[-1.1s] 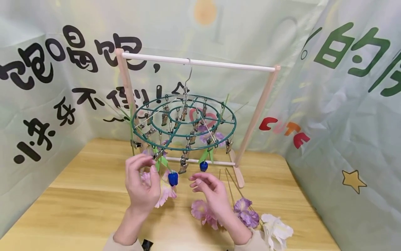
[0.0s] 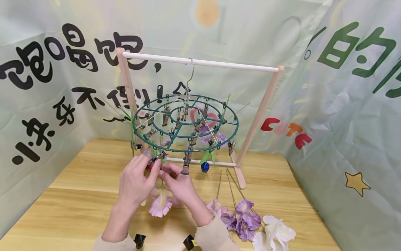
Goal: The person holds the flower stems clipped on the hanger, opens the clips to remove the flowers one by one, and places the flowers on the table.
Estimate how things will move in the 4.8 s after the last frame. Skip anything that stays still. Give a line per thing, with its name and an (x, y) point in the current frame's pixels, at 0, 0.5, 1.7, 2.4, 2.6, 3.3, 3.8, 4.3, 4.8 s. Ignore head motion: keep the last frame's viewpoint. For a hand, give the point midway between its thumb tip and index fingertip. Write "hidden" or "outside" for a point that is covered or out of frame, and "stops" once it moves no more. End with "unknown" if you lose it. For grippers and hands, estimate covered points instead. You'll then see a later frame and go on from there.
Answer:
pink iris flower: (161, 200) (162, 203) (164, 202) (163, 202) (162, 202) (160, 205) (162, 206) (168, 209) (179, 213)
right hand: (161, 171) (160, 174) (164, 174) (164, 175) (163, 175) (161, 175) (163, 175) (170, 177) (183, 180)

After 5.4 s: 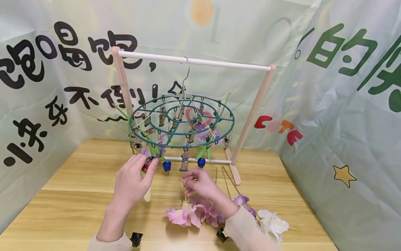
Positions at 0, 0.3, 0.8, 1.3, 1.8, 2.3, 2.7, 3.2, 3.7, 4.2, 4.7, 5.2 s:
pink iris flower: (185, 211) (185, 210) (186, 207) (186, 205) (186, 205) (193, 207) stops
left hand: (154, 167) (156, 167) (156, 167) (157, 164) (159, 163) (172, 171) (186, 174) (209, 146) (201, 146) (194, 147) (190, 149) (178, 152)
right hand: (185, 182) (187, 184) (190, 187) (191, 190) (193, 183) (216, 163) (238, 146) (230, 140) (223, 150) (213, 159) (218, 156) (230, 138)

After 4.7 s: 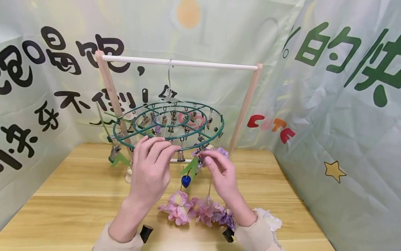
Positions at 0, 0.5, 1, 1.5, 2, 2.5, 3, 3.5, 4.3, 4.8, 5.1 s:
blue tulip: (194, 165) (194, 165) (192, 169) (195, 167) (196, 168) (194, 169) (194, 170) (195, 168) (198, 166) (203, 170) (206, 182)
left hand: (177, 149) (165, 153) (168, 149) (186, 169) (198, 153) (203, 144) (204, 144) (205, 145) (203, 142) stops
right hand: (208, 156) (221, 138) (219, 140) (221, 141) (220, 141) (219, 140) (219, 140) (220, 139) (221, 139) (226, 140) (226, 149)

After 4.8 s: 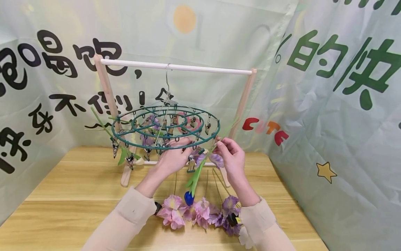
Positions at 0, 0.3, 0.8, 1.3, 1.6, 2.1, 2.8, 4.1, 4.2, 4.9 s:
blue tulip: (199, 172) (202, 185) (195, 199) (186, 203) (185, 205) (187, 199) stops
light purple iris flower: (207, 159) (207, 159) (207, 159) (207, 159) (207, 159) (207, 159) (207, 159) (207, 159) (207, 159) (217, 143)
left hand: (197, 145) (197, 144) (194, 139) (193, 141) (193, 141) (193, 141) (193, 141) (199, 145) (200, 145) (216, 145)
right hand: (221, 143) (221, 151) (206, 167) (196, 172) (192, 175) (192, 176) (193, 178) (238, 142) (239, 139) (234, 133)

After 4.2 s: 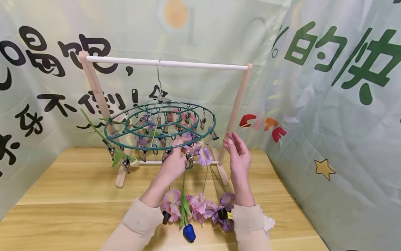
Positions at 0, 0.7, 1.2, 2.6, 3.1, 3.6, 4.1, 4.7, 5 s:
light purple iris flower: (203, 155) (206, 148) (206, 154) (211, 161) (211, 162) (210, 166) (198, 186) (232, 190) (253, 194)
left hand: (196, 144) (212, 144) (212, 127) (214, 138) (213, 138) (211, 137) (207, 132) (205, 142) (206, 143)
right hand: (235, 137) (231, 131) (230, 132) (229, 134) (230, 135) (230, 137) (215, 148) (231, 150) (239, 156)

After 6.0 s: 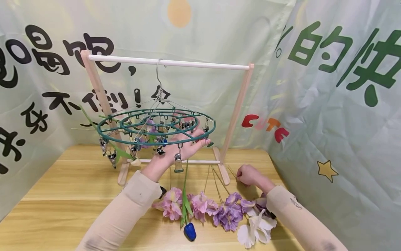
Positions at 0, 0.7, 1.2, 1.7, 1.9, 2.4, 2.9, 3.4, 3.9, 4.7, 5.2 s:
green round clip hanger: (157, 125) (158, 124) (159, 124) (159, 123) (160, 123) (163, 123) (166, 123) (168, 122) (164, 124) (167, 121) (167, 122)
left hand: (209, 142) (213, 138) (212, 137) (202, 150) (188, 157) (119, 159) (124, 137) (139, 144) (175, 152) (138, 164) (153, 169)
right hand: (242, 180) (242, 165) (224, 136) (208, 131) (210, 131) (217, 127) (222, 122) (229, 124) (204, 145) (208, 143) (209, 145)

